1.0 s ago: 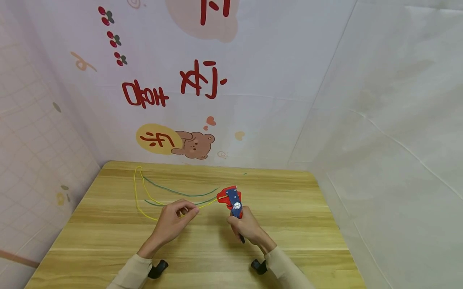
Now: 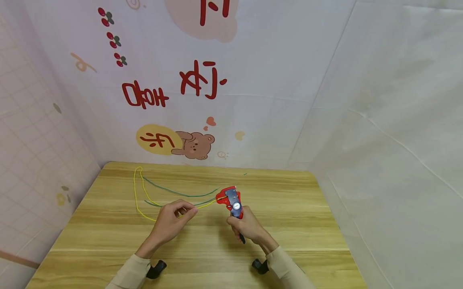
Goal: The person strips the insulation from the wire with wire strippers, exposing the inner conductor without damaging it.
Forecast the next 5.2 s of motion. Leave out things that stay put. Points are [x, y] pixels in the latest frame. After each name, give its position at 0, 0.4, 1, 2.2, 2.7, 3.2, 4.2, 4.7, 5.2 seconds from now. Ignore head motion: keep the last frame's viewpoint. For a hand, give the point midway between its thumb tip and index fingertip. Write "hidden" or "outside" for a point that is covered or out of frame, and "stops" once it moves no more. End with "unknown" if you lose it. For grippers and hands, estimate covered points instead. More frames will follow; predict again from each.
red and blue wire strippers: [235, 207] [236, 207] [236, 207] [239, 206] [248, 206] [255, 208] [259, 210] stops
right hand: [230, 228] [230, 228] [230, 227] [234, 227] [241, 225] [246, 226] [246, 221] stops

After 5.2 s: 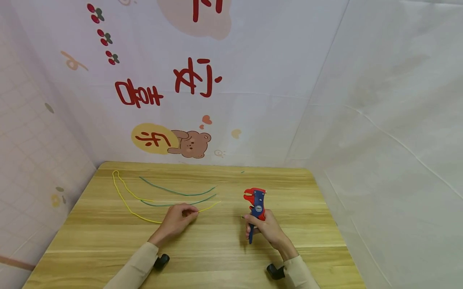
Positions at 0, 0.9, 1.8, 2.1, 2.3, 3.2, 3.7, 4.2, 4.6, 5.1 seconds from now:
red and blue wire strippers: [258, 210] [258, 210] [258, 211] [258, 210] [258, 210] [263, 210] [267, 210] [270, 211] [273, 210] [278, 209]
left hand: [196, 215] [200, 215] [200, 215] [200, 215] [200, 214] [196, 215] [192, 216] [189, 218] stops
right hand: [245, 220] [245, 222] [246, 222] [246, 222] [246, 222] [252, 220] [257, 222] [261, 224] [268, 224] [275, 222]

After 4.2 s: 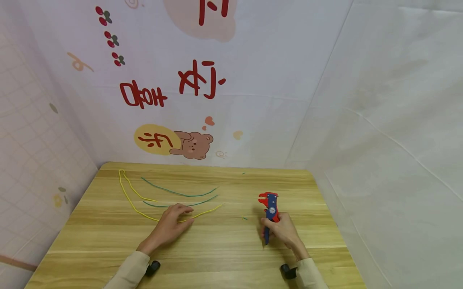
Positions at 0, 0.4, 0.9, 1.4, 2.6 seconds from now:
red and blue wire strippers: [271, 212] [275, 211] [280, 210] [282, 207] [283, 206]
right hand: [263, 225] [269, 224] [277, 223] [280, 217] [284, 209]

